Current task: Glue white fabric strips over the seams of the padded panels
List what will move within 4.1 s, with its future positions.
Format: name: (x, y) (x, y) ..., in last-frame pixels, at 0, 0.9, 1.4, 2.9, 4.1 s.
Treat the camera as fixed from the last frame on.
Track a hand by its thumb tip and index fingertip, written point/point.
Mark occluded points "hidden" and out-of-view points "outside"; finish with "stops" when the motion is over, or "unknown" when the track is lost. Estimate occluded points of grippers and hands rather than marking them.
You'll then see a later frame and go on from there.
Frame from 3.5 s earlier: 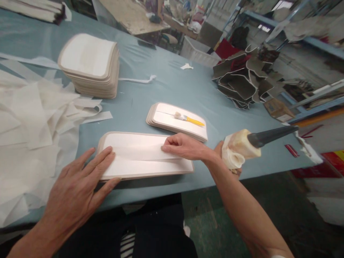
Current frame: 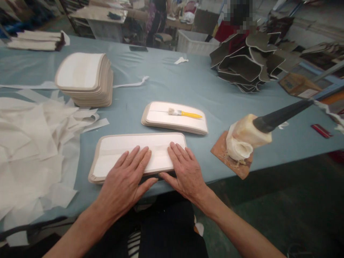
left hand: (155, 179)/(149, 152) (127, 177)/(113, 151) (155, 186)/(145, 154) (106, 177)/(99, 159) (73, 194)/(71, 178)
right hand: (159, 172)/(167, 148) (138, 179)/(147, 151) (155, 174)/(161, 150) (166, 176)/(170, 155) (167, 174)/(169, 154)

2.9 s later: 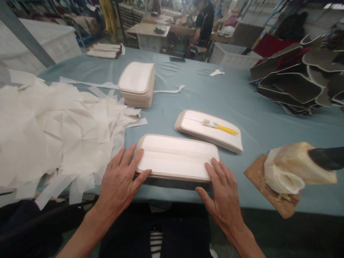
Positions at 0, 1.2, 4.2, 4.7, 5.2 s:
left hand: (146, 170)/(141, 151) (122, 176)/(119, 162) unknown
right hand: (199, 184)/(206, 164) (198, 183)/(204, 163) (233, 125)/(233, 125) (220, 127)/(219, 125) (223, 127)/(222, 127)

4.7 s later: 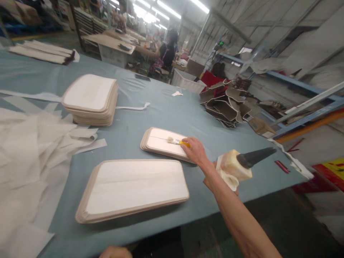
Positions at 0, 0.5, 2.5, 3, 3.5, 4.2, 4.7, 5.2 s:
yellow-handled glue brush: (181, 143) (185, 141) (205, 146) (214, 151) (216, 149) (211, 155) (211, 153) (189, 148)
right hand: (183, 144)/(183, 141) (186, 143)/(185, 143) (204, 146)/(203, 146) (212, 150)/(212, 151) (216, 148)/(217, 157) (210, 154)/(211, 158) (211, 153)/(212, 160) (188, 146)/(189, 152)

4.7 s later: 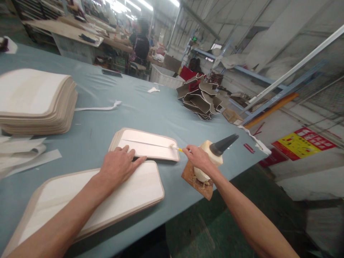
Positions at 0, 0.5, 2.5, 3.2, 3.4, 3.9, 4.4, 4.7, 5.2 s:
yellow-handled glue brush: (182, 150) (159, 148) (177, 152) (132, 142) (131, 140) (143, 139) (141, 138) (142, 142) (176, 141)
right hand: (185, 149)/(187, 156) (161, 146)/(163, 152) (179, 150)/(184, 154) (134, 138)/(141, 142) (133, 138)/(139, 139) (143, 138)/(147, 139) (143, 136)/(145, 138) (144, 140)/(147, 140) (176, 146)/(176, 152)

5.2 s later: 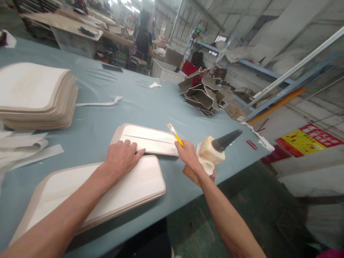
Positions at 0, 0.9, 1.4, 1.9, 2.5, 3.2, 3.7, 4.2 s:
yellow-handled glue brush: (177, 136) (187, 139) (184, 141) (162, 138) (158, 136) (160, 139) stops
white padded panel with beige border: (149, 140) (153, 133) (148, 113) (140, 85) (134, 115) (102, 154) (91, 155) (119, 188)
left hand: (143, 149)/(133, 152) (142, 145)/(135, 139) unknown
right hand: (177, 142)/(177, 148) (187, 144)/(182, 146) (185, 143)/(180, 149) (169, 142)/(167, 140) (176, 131)/(164, 137) (144, 170)/(150, 174) (155, 179)/(159, 156) (153, 189)/(160, 172)

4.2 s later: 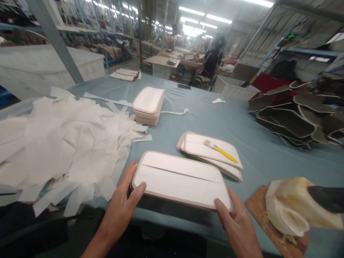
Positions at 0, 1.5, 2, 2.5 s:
white padded panel with beige border: (182, 179) (179, 179) (172, 174) (177, 171)
left hand: (142, 180)/(136, 165) (145, 177)/(140, 159) (145, 172)/(139, 157) (170, 168)/(161, 146)

